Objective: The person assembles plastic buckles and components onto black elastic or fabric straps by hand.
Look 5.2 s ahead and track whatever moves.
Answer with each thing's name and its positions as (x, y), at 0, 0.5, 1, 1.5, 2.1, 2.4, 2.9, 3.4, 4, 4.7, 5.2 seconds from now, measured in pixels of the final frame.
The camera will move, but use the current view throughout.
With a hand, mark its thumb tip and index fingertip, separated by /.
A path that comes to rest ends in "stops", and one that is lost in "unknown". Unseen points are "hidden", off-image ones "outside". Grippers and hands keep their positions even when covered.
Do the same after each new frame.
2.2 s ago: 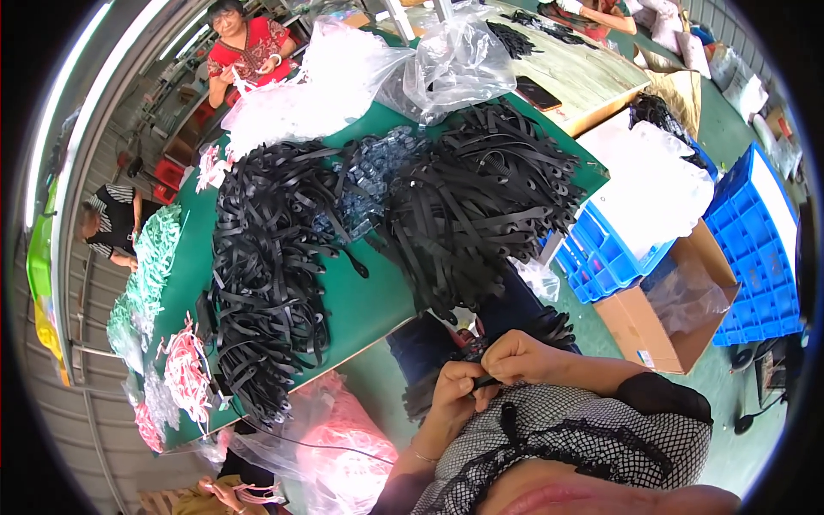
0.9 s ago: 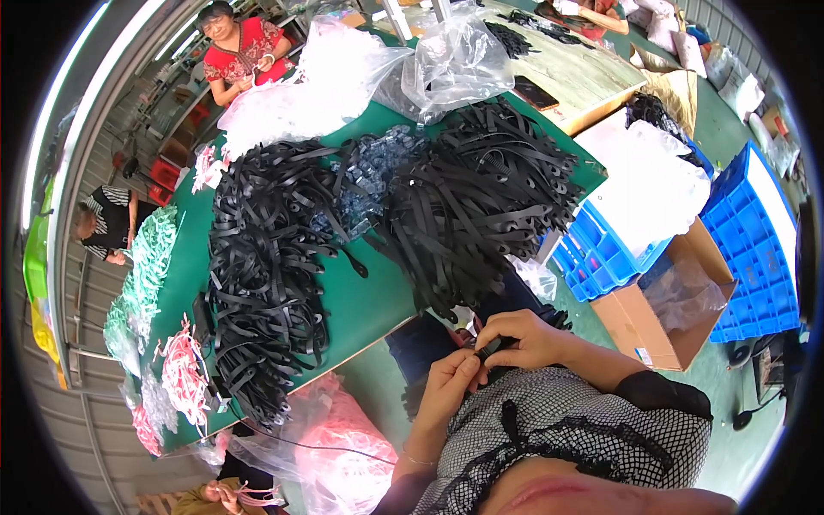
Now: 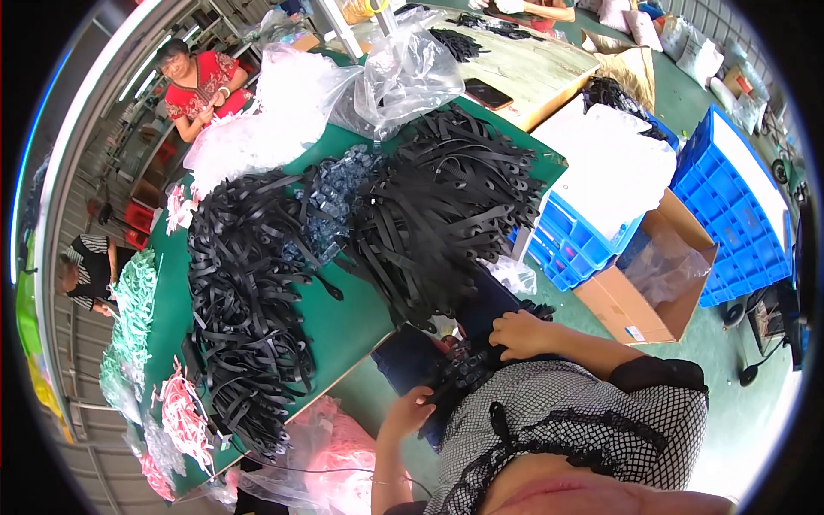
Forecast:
black strap with clear buckle: (463, 370) (461, 369) (446, 374) (446, 374) hidden hidden hidden hidden hidden hidden hidden
black strap: hidden hidden hidden hidden (397, 277) (387, 272) (387, 276) (428, 260) (440, 275) (428, 313) (438, 314)
clear blue plastic buckle: hidden hidden hidden hidden hidden hidden hidden hidden hidden (363, 290) (425, 327)
left hand: (430, 405)/(427, 392) (429, 415)/(423, 399) (344, 280)/(336, 272) (356, 248)/(351, 249) (402, 297)/(401, 290) (390, 292)/(401, 291) (386, 290)/(396, 281) (423, 294)/(427, 284) (331, 255)/(326, 249) (349, 294)/(352, 288) (404, 330)/(423, 327)
right hand: (503, 356)/(497, 343) (509, 354)/(501, 339) (494, 357)/(485, 343) (466, 352)/(453, 336) (396, 251)/(378, 267) (398, 264)/(381, 271) (404, 289)/(391, 273) (414, 282)/(409, 280) (444, 279)/(434, 291) (431, 326)/(426, 330) (437, 325)/(430, 328)

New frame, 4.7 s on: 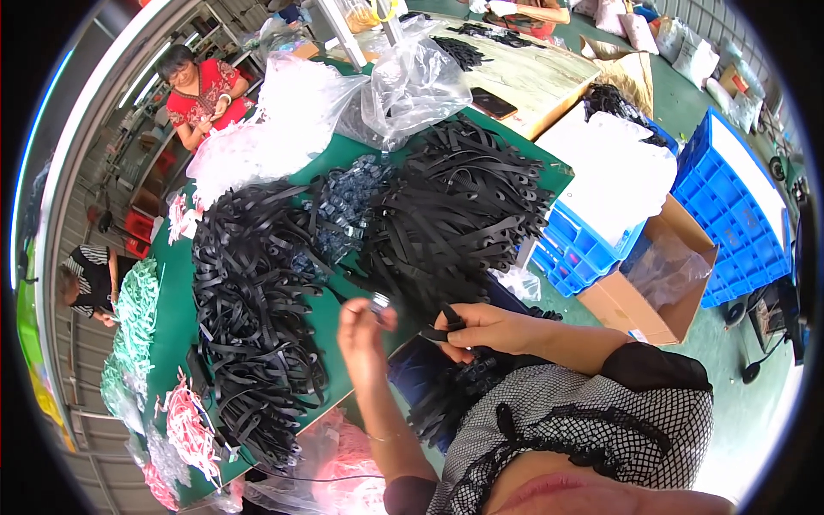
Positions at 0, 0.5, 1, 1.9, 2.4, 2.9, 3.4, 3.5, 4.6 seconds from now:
black strap: (447, 326) (456, 326) (456, 332) (460, 332) (464, 332) (464, 334) (456, 344) (452, 345) (450, 351)
clear blue plastic buckle: (380, 304) (443, 339) (441, 344) (447, 350) (445, 350) (441, 348) (437, 359) stops
left hand: (366, 308)/(369, 302) (423, 343)/(440, 339) (420, 347)/(442, 344) (429, 350)/(449, 347) (427, 347)/(448, 346) (420, 349)/(440, 343) (415, 357)/(439, 358) (412, 360)/(436, 361) (433, 363)/(432, 358)
right hand: (451, 339)/(445, 343) (455, 337)/(448, 340) (457, 346)/(455, 347) (458, 345)/(457, 351) (463, 344)/(462, 348) (461, 341)/(459, 344) (457, 346)/(453, 348) (453, 347)/(450, 350) (456, 359)/(451, 352)

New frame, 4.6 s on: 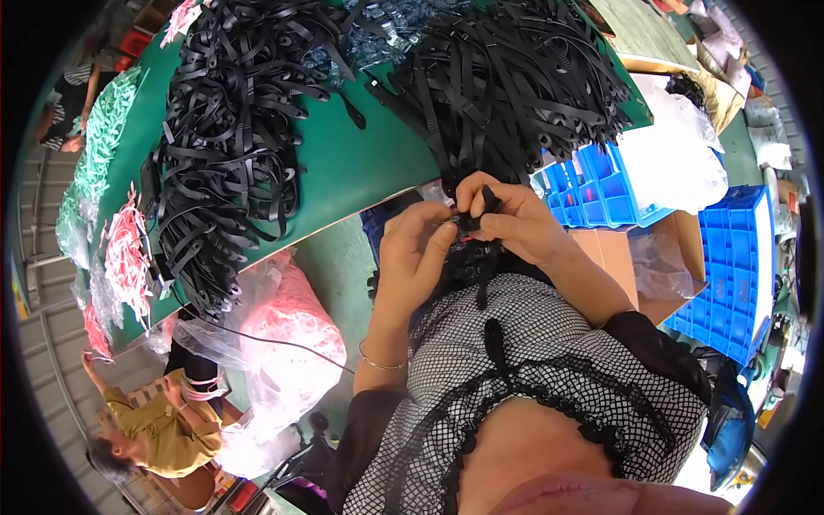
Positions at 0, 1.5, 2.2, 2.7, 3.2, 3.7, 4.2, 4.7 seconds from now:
black strap: (479, 216) (476, 231) (479, 231) (480, 247) (474, 225) (475, 220) (457, 194) (458, 224)
clear blue plastic buckle: (457, 224) hidden hidden (454, 259) (447, 233) (401, 209) (432, 204) (439, 220)
left hand: (448, 223)/(447, 217) (461, 254)/(457, 254) (464, 262)/(467, 265) (446, 257)/(459, 263) (448, 243)/(454, 250) (389, 211)/(392, 192) (406, 207)/(435, 208) (419, 220)/(439, 231)
right hand: (488, 228)/(483, 218) (461, 245)/(467, 252) (468, 254)/(481, 267) (480, 248)/(496, 260) (469, 244)/(466, 230) (462, 240)/(460, 231) (471, 205)/(448, 199) (474, 209)/(452, 213)

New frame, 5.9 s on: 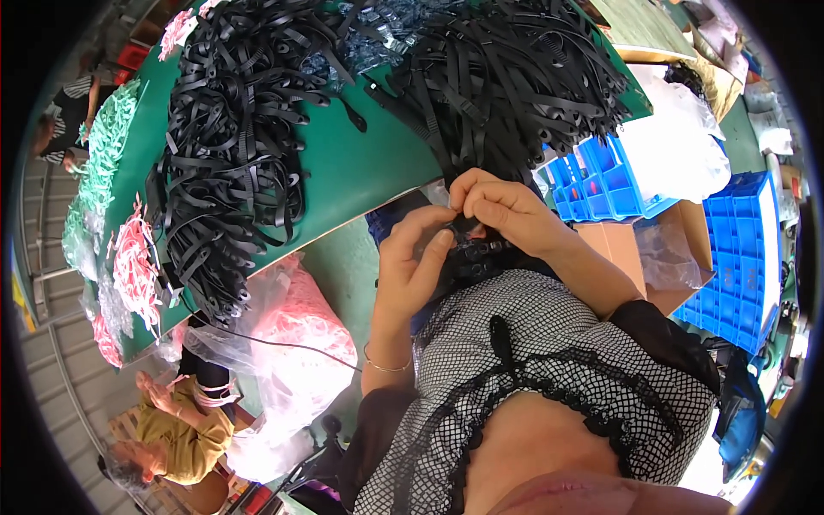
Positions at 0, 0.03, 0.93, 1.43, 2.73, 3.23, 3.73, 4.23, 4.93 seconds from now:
black strap: (463, 223) (464, 222) (467, 235) (469, 234) (472, 240) (479, 231) (515, 234) (481, 261) (479, 267)
clear blue plastic buckle: (452, 224) (452, 223) (451, 242) (451, 242) (457, 244) (461, 243) (481, 250) (464, 271) (464, 271)
left hand: (449, 230)/(452, 219) (448, 230)/(451, 219) (445, 242)/(441, 245) (441, 247)/(437, 249) (452, 242)/(463, 247) (446, 243)/(461, 243) (444, 279)/(451, 251) (393, 264)/(391, 249) (381, 111)/(384, 92)
right hand: (478, 202)/(474, 224) (477, 205)/(472, 221) (462, 253)/(456, 230) (462, 253)/(455, 231) (464, 251)/(459, 230) (473, 250)/(462, 225) (524, 243)/(515, 221) (505, 262)/(499, 243) (457, 158)/(448, 141)

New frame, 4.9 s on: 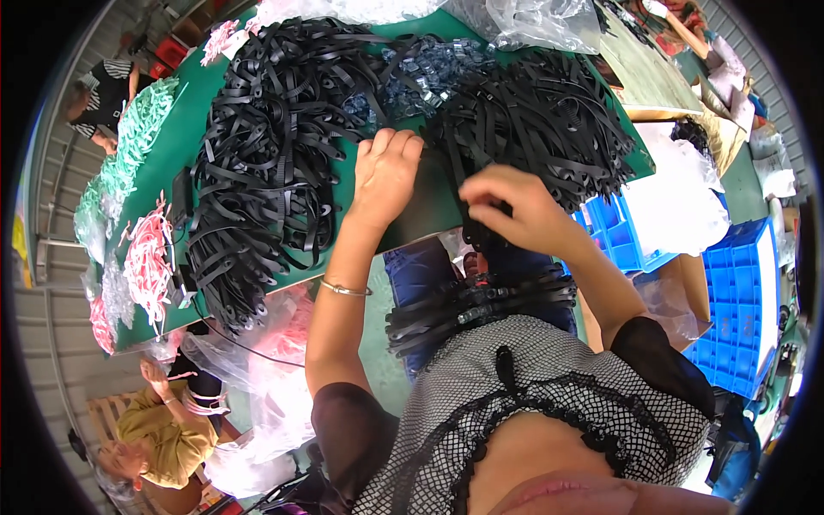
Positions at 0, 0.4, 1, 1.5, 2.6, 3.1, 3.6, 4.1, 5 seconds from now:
black strap: hidden (448, 113) (533, 69) (598, 182) (539, 236) (529, 258) (516, 248) (504, 248) (502, 250)
clear blue plastic buckle: hidden hidden hidden hidden hidden hidden (427, 154) (470, 249) (464, 254)
left hand: (413, 160)/(418, 143) (428, 134)/(428, 116) (468, 153)/(468, 141) (442, 136)/(439, 125) (457, 87)/(453, 78) (406, 131)/(399, 124) (414, 156)/(419, 155) (445, 236)/(474, 246) (442, 241)/(469, 250)
right hand: (479, 211)/(472, 196) (445, 139)/(437, 130) (548, 49)/(511, 41) (589, 192)/(564, 191) (545, 238)/(531, 247) (527, 252)/(512, 259) (510, 239)/(489, 236) (491, 259)/(491, 239) (490, 262)/(489, 242)

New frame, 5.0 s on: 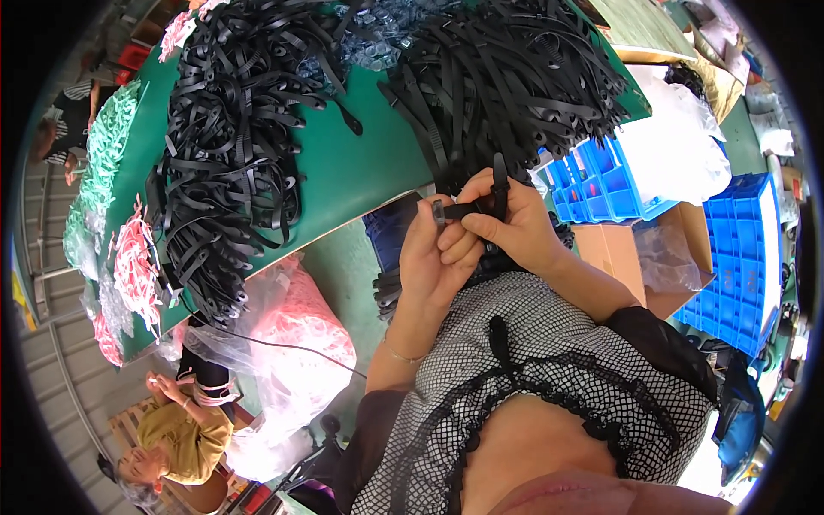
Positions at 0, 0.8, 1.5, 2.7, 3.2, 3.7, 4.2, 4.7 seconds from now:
black strap: (482, 205) (483, 205) (471, 223) (477, 230) (478, 222) (456, 231) (453, 229) (455, 218)
clear blue plastic buckle: (439, 212) (450, 227) (446, 230) (453, 243) (453, 239) (400, 216) (426, 206) (431, 220)
left hand: (414, 200)/(444, 207) (439, 221)/(447, 216) (442, 230)/(441, 231) (445, 240)/(463, 255) (440, 234)/(455, 241) (396, 220)/(403, 213) (438, 219)/(432, 197) (403, 216)/(432, 229)
right hand: (469, 219)/(466, 197) (475, 200)/(464, 213) (455, 241)/(447, 223) (462, 244)/(469, 242) (465, 244)/(456, 223) (454, 220)/(445, 222) (456, 226)/(451, 230) (472, 201)/(459, 217)

